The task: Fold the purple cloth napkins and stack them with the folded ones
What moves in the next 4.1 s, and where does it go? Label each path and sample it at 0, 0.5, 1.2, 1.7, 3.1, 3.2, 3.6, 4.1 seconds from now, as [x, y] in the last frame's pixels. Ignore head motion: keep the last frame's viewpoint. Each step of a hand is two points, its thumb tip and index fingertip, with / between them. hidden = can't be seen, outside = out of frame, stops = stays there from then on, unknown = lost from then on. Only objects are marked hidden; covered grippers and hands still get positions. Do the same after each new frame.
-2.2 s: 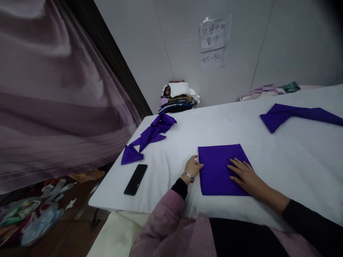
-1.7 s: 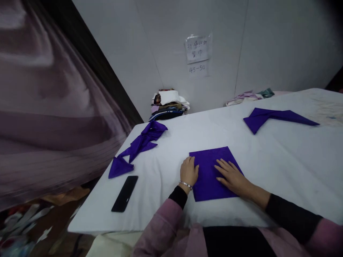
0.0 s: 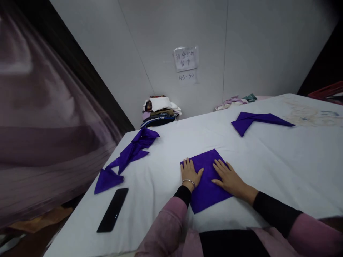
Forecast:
purple cloth napkin: [206, 177] [206, 176] [208, 178] [212, 175] [209, 166] stops
left hand: [202, 168]/[191, 160] [201, 168]/[189, 160] [200, 167]/[189, 159] [185, 163]/[184, 160] [192, 166]/[192, 160] [201, 165]/[200, 158] [203, 152]/[202, 145] [207, 152]/[202, 144]
right hand: [213, 181]/[211, 165] [213, 176]/[212, 161] [206, 162]/[206, 152] [231, 170]/[229, 162] [217, 177]/[215, 161] [211, 169]/[212, 155] [201, 155]/[204, 146] [209, 157]/[213, 148]

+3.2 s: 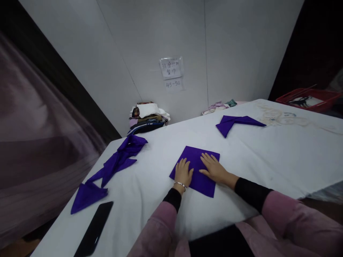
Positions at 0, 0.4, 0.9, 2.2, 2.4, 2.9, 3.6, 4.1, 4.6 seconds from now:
left hand: [190, 168]/[189, 161] [191, 156]/[190, 149] [195, 155]/[191, 148] [190, 187]/[197, 182] [191, 183]/[196, 181] [193, 182]/[195, 183] [184, 187]/[181, 177] [177, 193]/[174, 182] [177, 193]/[175, 184]
right hand: [199, 170]/[200, 157] [190, 158]/[192, 150] [197, 160]/[200, 151] [221, 182]/[208, 176] [221, 187]/[208, 177] [208, 178]/[203, 177] [198, 166]/[197, 166] [196, 163]/[192, 156] [193, 161]/[191, 154]

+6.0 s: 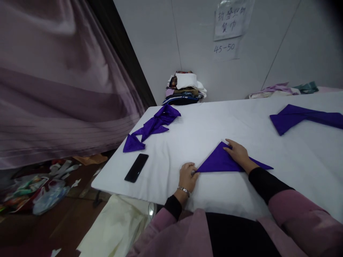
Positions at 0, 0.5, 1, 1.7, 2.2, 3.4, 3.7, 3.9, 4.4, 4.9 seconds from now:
left hand: [197, 173]/[198, 171] [193, 172]/[197, 172] [229, 160]/[227, 148] [226, 160]/[225, 147] [231, 160]/[223, 147] [237, 160]/[223, 147] [242, 161]/[223, 146] [242, 161]/[222, 146] [239, 160]/[221, 146] [234, 159]/[222, 145]
right hand: [225, 147]/[226, 140] [224, 147]/[225, 139] [225, 146]/[224, 139] [220, 156]/[220, 143] [240, 152]/[240, 141] [265, 164]/[264, 167] [264, 163]/[264, 167] [263, 162]/[264, 167] [265, 163]/[266, 167] [246, 173]/[243, 159]

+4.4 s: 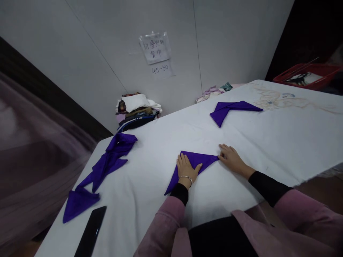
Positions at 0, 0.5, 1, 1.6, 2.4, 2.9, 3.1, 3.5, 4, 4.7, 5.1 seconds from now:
left hand: [201, 164]/[185, 156] [198, 164]/[185, 156] [199, 164]/[185, 156] [201, 164]/[186, 156] [197, 167]/[185, 157] [160, 190]/[157, 185] [167, 198]/[166, 195] [168, 198]/[169, 197] [166, 200]/[170, 198] [162, 198]/[168, 197] [161, 197]/[166, 196]
right hand: [218, 156]/[221, 159] [207, 174]/[202, 161] [207, 185]/[200, 166] [222, 168]/[217, 153] [191, 168]/[188, 156] stops

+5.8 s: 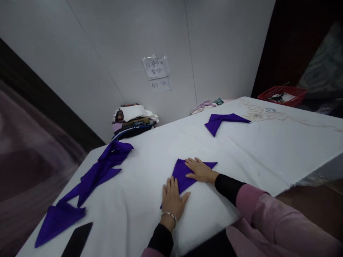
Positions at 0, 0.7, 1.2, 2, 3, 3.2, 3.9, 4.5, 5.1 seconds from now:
left hand: [187, 192]/[176, 179] [168, 202]/[157, 191] [186, 178]/[182, 168] [185, 180]/[181, 167] [160, 201]/[153, 190] [189, 181]/[179, 170] [176, 172]/[172, 167] [175, 170]/[177, 168] [187, 174]/[185, 162]

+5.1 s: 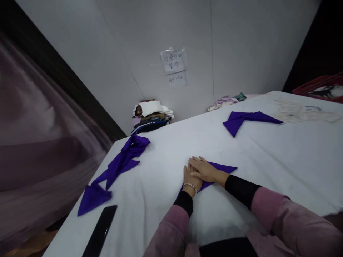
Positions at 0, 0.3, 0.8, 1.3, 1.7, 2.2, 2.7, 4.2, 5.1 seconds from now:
left hand: [202, 173]/[199, 161] [201, 172]/[199, 160] [193, 184]/[186, 173] [198, 182]/[191, 170] [197, 191]/[186, 177] [200, 184]/[191, 170] [204, 183]/[193, 170] [204, 183]/[194, 171] [208, 178]/[197, 166]
right hand: [192, 173]/[188, 161] [191, 171]/[188, 160] [192, 172]/[189, 160] [192, 173]/[190, 161] [192, 172]/[190, 161] [193, 172]/[190, 160] [194, 170]/[190, 161] [200, 182]/[196, 168] [220, 177]/[213, 162]

